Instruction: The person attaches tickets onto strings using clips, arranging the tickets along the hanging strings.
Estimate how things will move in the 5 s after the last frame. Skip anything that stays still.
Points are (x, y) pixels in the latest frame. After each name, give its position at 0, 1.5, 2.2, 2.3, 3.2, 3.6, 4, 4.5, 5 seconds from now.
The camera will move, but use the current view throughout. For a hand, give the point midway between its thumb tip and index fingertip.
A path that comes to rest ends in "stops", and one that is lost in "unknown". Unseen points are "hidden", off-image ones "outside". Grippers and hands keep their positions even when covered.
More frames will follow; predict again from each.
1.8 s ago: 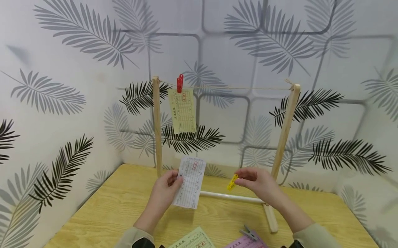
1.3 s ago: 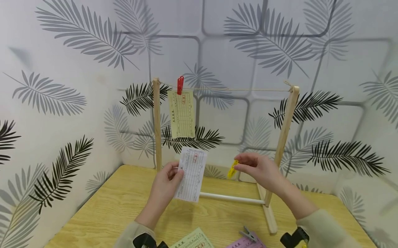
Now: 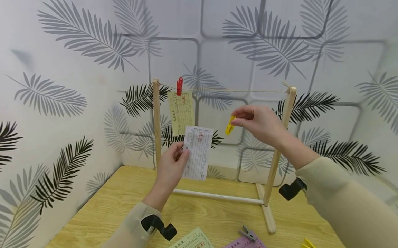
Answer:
white paper ticket: (197, 153) (204, 135) (205, 127) (205, 126) (207, 121) stops
yellow clothespin: (230, 125) (216, 84) (212, 82) (211, 82) (210, 86) (210, 90) (209, 91) (208, 93) (207, 93)
left hand: (191, 146) (197, 129) (198, 123) (198, 122) (201, 118) stops
right hand: (230, 121) (217, 81) (212, 79) (211, 79) (209, 82) (209, 85) (208, 87) stops

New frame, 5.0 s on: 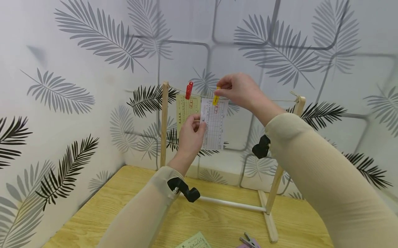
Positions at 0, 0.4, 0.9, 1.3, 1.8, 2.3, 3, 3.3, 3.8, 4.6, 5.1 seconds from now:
left hand: (206, 120) (205, 120) (204, 121) (203, 121) (201, 121) (200, 127) (202, 134) (201, 139) (199, 151) (197, 171) (197, 188)
right hand: (216, 93) (216, 93) (216, 93) (218, 94) (223, 94) (228, 99) (234, 125) (236, 140) (241, 163) (247, 189) (247, 200)

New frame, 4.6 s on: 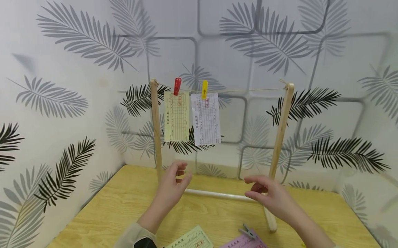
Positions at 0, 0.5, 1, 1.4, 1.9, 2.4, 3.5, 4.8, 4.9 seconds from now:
yellow-green paper ticket: (192, 240) (192, 240) (192, 240) (192, 240) (192, 240) (190, 243) (188, 237) (188, 230) (188, 230)
left hand: (192, 166) (192, 183) (193, 197) (193, 206) (194, 215) (194, 219) (194, 216) (196, 211) (196, 211)
right hand: (242, 182) (243, 192) (246, 200) (248, 203) (248, 207) (247, 210) (244, 214) (246, 221) (246, 221)

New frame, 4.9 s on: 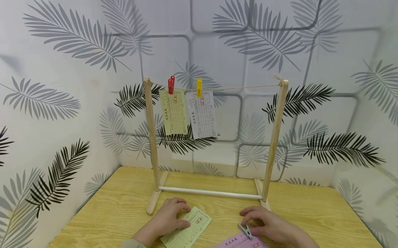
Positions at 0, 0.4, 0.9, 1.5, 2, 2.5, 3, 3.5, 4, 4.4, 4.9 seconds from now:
yellow-green paper ticket: (186, 230) (186, 227) (186, 226) (187, 226) (187, 226) (186, 225) (186, 224) (186, 223) (186, 219) (188, 218) (190, 214)
gray clothespin: (246, 231) (245, 230) (243, 227) (243, 225) (243, 225) (242, 226) (241, 225) (241, 225) (241, 223) (241, 219) (243, 210)
left hand: (193, 210) (194, 208) (194, 206) (188, 207) (188, 212) (187, 213) (186, 213) (188, 212) (186, 206) (186, 204) (186, 201)
right hand: (243, 219) (243, 219) (242, 217) (240, 213) (241, 213) (241, 214) (241, 215) (240, 215) (241, 213) (241, 210) (243, 199)

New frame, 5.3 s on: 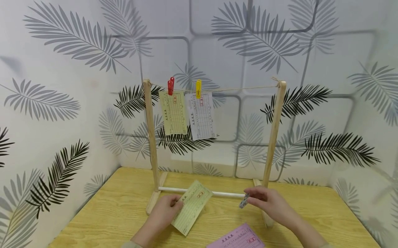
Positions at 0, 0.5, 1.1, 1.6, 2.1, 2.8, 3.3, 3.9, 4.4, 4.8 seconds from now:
yellow-green paper ticket: (192, 207) (195, 196) (199, 187) (206, 175) (210, 163) (216, 149) (220, 140) (224, 134) (226, 128) (226, 126)
gray clothespin: (244, 201) (248, 188) (246, 165) (247, 145) (245, 127) (241, 108) (239, 96) (236, 85) (231, 82) (229, 83)
left hand: (187, 195) (189, 186) (193, 179) (198, 170) (203, 159) (209, 146) (213, 141) (215, 133) (217, 129) (218, 127)
right hand: (242, 190) (244, 177) (244, 158) (245, 137) (244, 121) (242, 104) (240, 92) (236, 81) (233, 77) (229, 77)

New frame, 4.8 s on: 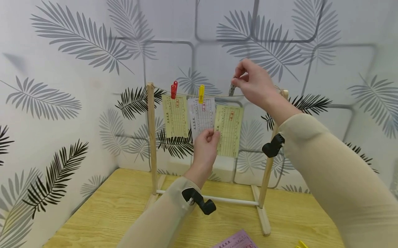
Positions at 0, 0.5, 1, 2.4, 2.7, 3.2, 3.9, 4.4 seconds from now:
gray clothespin: (233, 89) (232, 93) (232, 96) stops
left hand: (220, 132) (220, 128) (219, 127) (219, 129) (218, 129) (213, 135) (210, 150) (211, 161)
right hand: (233, 83) (231, 87) (231, 89) (232, 93) (234, 92) (237, 94) (241, 109) (249, 131)

